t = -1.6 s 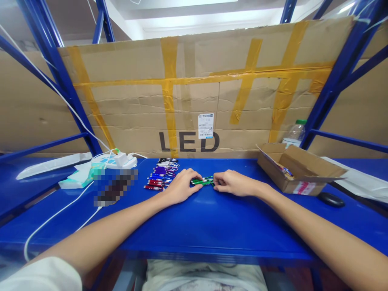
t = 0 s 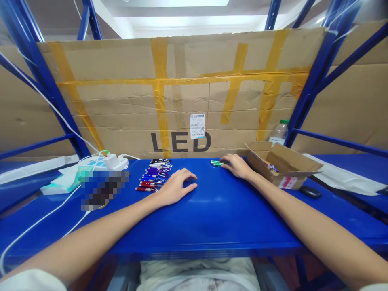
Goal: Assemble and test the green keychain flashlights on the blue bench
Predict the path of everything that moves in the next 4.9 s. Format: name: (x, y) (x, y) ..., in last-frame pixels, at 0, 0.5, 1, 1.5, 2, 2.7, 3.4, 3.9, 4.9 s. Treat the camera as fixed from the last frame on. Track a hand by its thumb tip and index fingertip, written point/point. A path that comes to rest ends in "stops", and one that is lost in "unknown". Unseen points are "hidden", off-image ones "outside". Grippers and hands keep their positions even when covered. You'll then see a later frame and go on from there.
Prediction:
bunch of red keychain flashlights: (149, 187) (149, 187) (149, 187) (151, 189) (198, 188) (199, 186) (198, 185) stops
left hand: (196, 185)/(197, 180) (197, 188)/(198, 183) (155, 185)/(160, 177) (145, 195)/(151, 187) (198, 194)/(198, 183) (197, 190)/(197, 179) (198, 189)/(197, 181) (196, 191)/(197, 184) (197, 188)/(196, 185)
right hand: (222, 165)/(220, 162) (225, 161)/(220, 158) (213, 166)/(210, 162) (213, 169)/(210, 167) (208, 173)/(205, 171) (205, 188)/(208, 181) (202, 184)/(208, 186) (201, 181)/(208, 183) (198, 183)/(208, 187)

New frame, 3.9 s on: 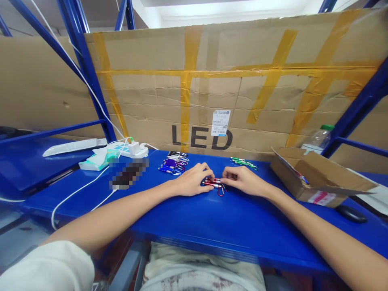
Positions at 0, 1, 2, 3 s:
left hand: (213, 188)/(214, 181) (215, 186)/(213, 183) (212, 172)/(213, 173) (213, 175)/(213, 173)
right hand: (220, 180)/(226, 183) (216, 181)/(226, 187) (221, 170)/(220, 171) (219, 172)/(212, 168)

